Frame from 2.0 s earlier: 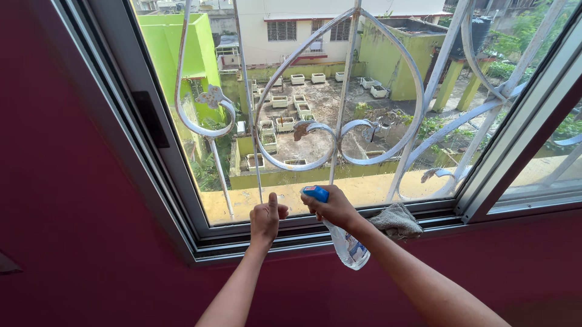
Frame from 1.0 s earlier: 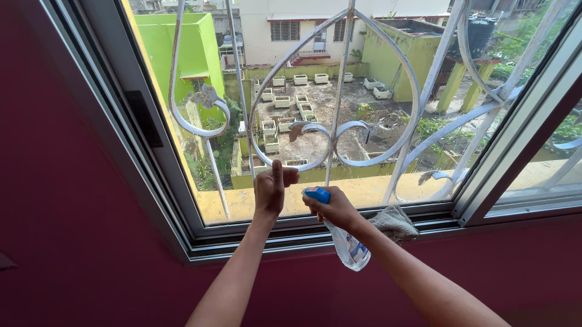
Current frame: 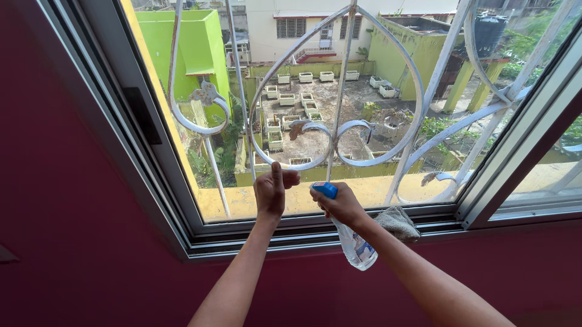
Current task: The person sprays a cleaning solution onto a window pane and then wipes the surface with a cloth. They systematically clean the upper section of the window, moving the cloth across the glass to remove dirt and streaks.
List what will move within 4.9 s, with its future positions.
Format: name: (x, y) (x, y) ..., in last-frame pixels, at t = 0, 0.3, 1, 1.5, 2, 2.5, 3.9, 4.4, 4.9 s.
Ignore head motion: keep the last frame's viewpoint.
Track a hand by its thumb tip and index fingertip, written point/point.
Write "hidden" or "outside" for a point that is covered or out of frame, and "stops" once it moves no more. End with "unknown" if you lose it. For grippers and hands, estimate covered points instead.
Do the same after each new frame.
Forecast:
clear spray bottle with blue nozzle: (348, 234) (347, 236) (352, 235) (357, 235) (368, 230) (370, 232) (385, 235) (386, 235) (390, 235)
left hand: (276, 164)/(296, 176) (284, 181)/(299, 194) (289, 183)/(305, 199) (297, 168)/(312, 181) (288, 191)/(302, 208) (305, 159)/(322, 171) (312, 185)/(323, 201) (331, 154)/(345, 167) (328, 173)/(337, 192)
right hand: (312, 192)/(316, 202) (312, 195)/(317, 205) (316, 196)/(319, 205) (321, 196)/(324, 206) (330, 188)/(335, 200) (334, 192)/(336, 202) (349, 192)/(352, 203) (352, 193)/(356, 203) (356, 193)/(360, 204)

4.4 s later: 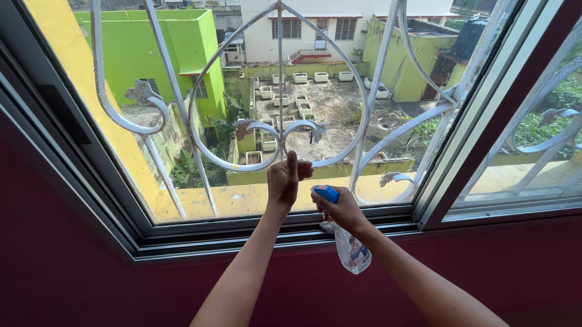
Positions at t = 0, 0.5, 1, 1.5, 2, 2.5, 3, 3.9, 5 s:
clear spray bottle with blue nozzle: (346, 238) (350, 238) (357, 236) (361, 237) (366, 241) (371, 242) (372, 241) (382, 241) (379, 246)
left hand: (290, 156)/(308, 169) (290, 175)/(303, 193) (300, 166)/(314, 180) (309, 153)/(324, 168) (302, 172)/(314, 187) (312, 160)/(328, 174) (309, 188)/(318, 205) (320, 187)/(328, 203) (330, 174)/(340, 189)
right hand: (313, 195)/(319, 206) (317, 195)/(322, 206) (323, 192)/(328, 202) (329, 193)/(334, 203) (333, 195)/(337, 206) (336, 198)/(340, 208) (340, 196)/(342, 206) (350, 195)/(353, 207) (353, 196)/(356, 209)

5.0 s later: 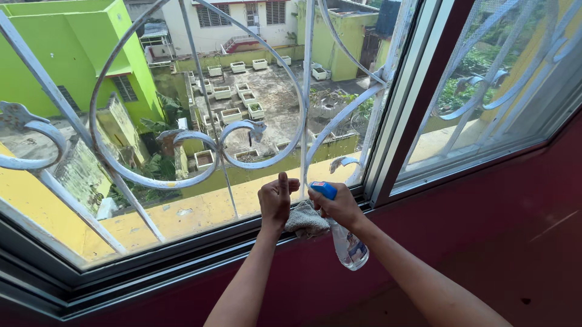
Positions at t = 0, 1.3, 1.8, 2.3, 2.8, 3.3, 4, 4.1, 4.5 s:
clear spray bottle with blue nozzle: (343, 234) (354, 224) (358, 221) (361, 224) (363, 224) (368, 223) (374, 229) stops
left hand: (284, 173)/(297, 185) (283, 174)/(298, 187) (283, 181)/(295, 193) (283, 179)/(296, 191) (302, 179)/(308, 194) (312, 175)/(317, 186) (311, 173)/(317, 183) (312, 172)/(318, 182) (316, 177)/(320, 189)
right hand: (310, 191)/(315, 202) (320, 187)/(324, 197) (321, 187)/(325, 196) (323, 189)/(329, 198) (324, 188)/(332, 198) (331, 188)/(336, 196) (335, 192)/(343, 203) (335, 195)/(344, 205) (340, 192)/(347, 202)

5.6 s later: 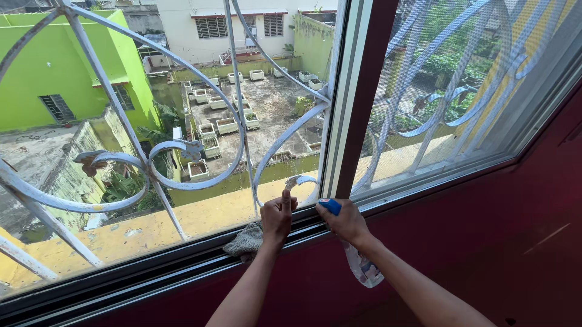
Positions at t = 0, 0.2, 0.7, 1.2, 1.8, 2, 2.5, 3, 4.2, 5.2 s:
clear spray bottle with blue nozzle: (356, 252) (354, 250) (342, 239) (321, 255) (312, 255) (310, 255) (311, 257) (307, 255) stops
grey cleaning cloth: (248, 241) (248, 241) (248, 241) (248, 241) (248, 241) (248, 241) (248, 241) (248, 250) (189, 228) (202, 153)
left hand: (288, 190)/(294, 202) (297, 188)/(303, 200) (299, 187)/(305, 201) (294, 194)/(297, 209) (292, 195)/(296, 209) (293, 195)/(296, 210) (295, 200)/(296, 216) (264, 205)/(269, 211) (248, 192)/(246, 173) (240, 154)/(227, 150)
right hand: (316, 206)/(327, 220) (319, 204)/(328, 219) (319, 199)/(322, 207) (307, 220)/(318, 227) (306, 239)/(319, 226) (306, 240)/(319, 226) (304, 236)/(319, 220) (267, 261)/(266, 234) (257, 187)/(247, 174) (253, 136)/(254, 129)

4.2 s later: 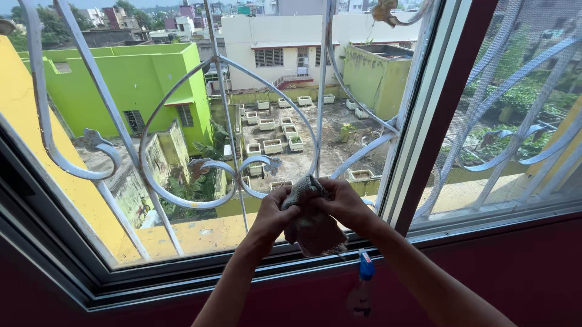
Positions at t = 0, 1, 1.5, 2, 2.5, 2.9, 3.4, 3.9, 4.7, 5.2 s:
grey cleaning cloth: (311, 216) (313, 167) (297, 166) (292, 165) (284, 159) (276, 176) (243, 162) (194, 108) (78, 28) outside
left hand: (300, 208)/(299, 190) (299, 171)/(287, 167) (297, 165)/(290, 171) (284, 155)/(286, 153) (277, 151)/(284, 152) (261, 145)/(267, 146) (226, 142)/(213, 122) (168, 112)/(175, 83) (103, 62)/(70, 32) (25, 9)/outside
right hand: (309, 204)/(301, 191) (313, 156)/(313, 150) (303, 151)/(311, 140) (289, 176)/(291, 153) (291, 165)/(291, 140) (281, 166)/(287, 153) (262, 155)/(256, 143) (220, 103)/(207, 80) (109, 55)/(97, 21) (35, 0)/outside

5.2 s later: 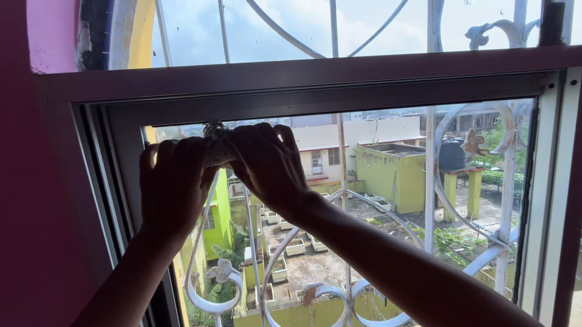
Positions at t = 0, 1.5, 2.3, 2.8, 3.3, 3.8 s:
grey cleaning cloth: (218, 148) (194, 145) (187, 147) (190, 147) (189, 141) (192, 146)
left hand: (218, 165)/(206, 146) (185, 171)/(153, 152) (178, 178)/(160, 158) (184, 183)/(161, 153) (174, 184)/(162, 160) (175, 185)/(162, 157)
right hand: (232, 160)/(223, 136) (207, 160)/(202, 131) (199, 163)/(184, 143) (204, 168)/(187, 148) (202, 155)/(187, 136) (204, 164)/(194, 145)

